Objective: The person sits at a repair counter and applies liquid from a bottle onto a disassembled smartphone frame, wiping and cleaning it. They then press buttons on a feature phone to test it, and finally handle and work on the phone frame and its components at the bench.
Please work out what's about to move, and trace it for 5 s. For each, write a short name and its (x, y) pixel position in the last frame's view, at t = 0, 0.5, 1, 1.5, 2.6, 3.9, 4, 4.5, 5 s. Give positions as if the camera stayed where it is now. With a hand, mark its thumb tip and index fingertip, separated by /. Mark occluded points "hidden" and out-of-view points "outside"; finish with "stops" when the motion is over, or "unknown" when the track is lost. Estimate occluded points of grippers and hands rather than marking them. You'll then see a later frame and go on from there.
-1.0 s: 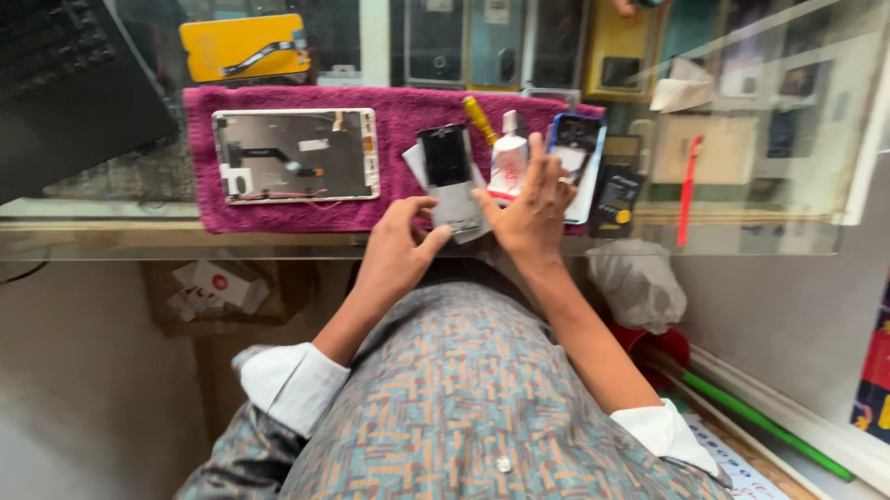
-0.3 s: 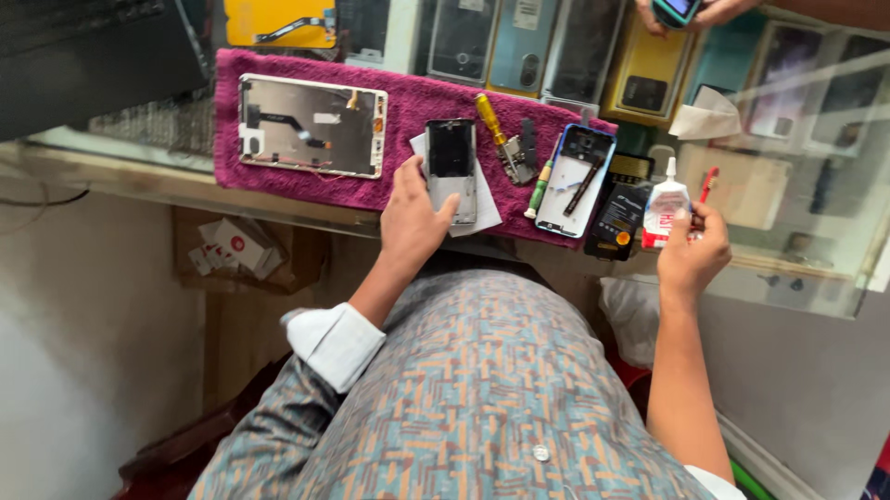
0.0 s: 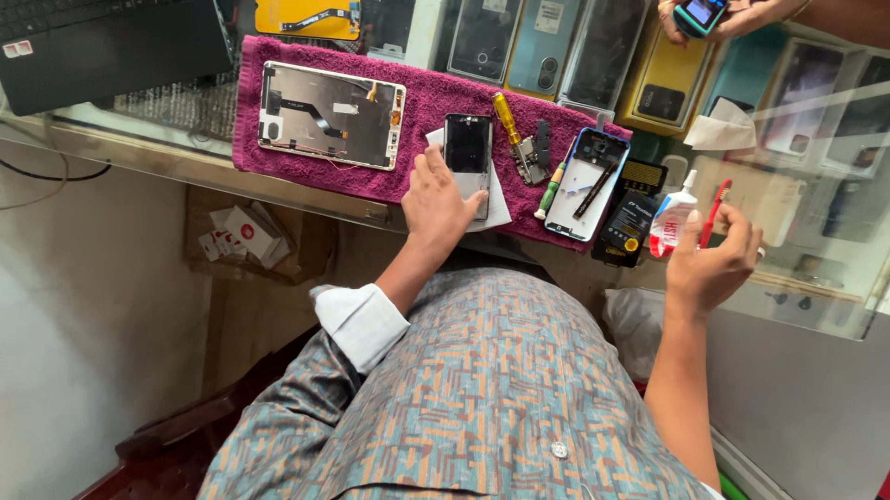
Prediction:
white and red glue tube: (672, 219) (652, 219) stops
gray and black smartphone frame: (467, 167) (470, 166) (467, 163) (481, 174) (455, 237) (497, 258) stops
left hand: (484, 194)/(438, 151) (461, 175)/(454, 172) (453, 172)/(456, 176) (468, 188)/(469, 191) (353, 181)/(470, 149) (438, 281)/(504, 182) (438, 281)/(505, 182) (436, 294)/(505, 186) (436, 289)/(506, 184)
right hand: (698, 216)/(718, 213) (549, 202)/(553, 192) (496, 193)/(481, 191) (491, 210)/(483, 200) (525, 223)/(519, 225) (579, 211)/(587, 204) (577, 214)/(587, 205) (573, 212)/(586, 200) (582, 208)/(594, 183)

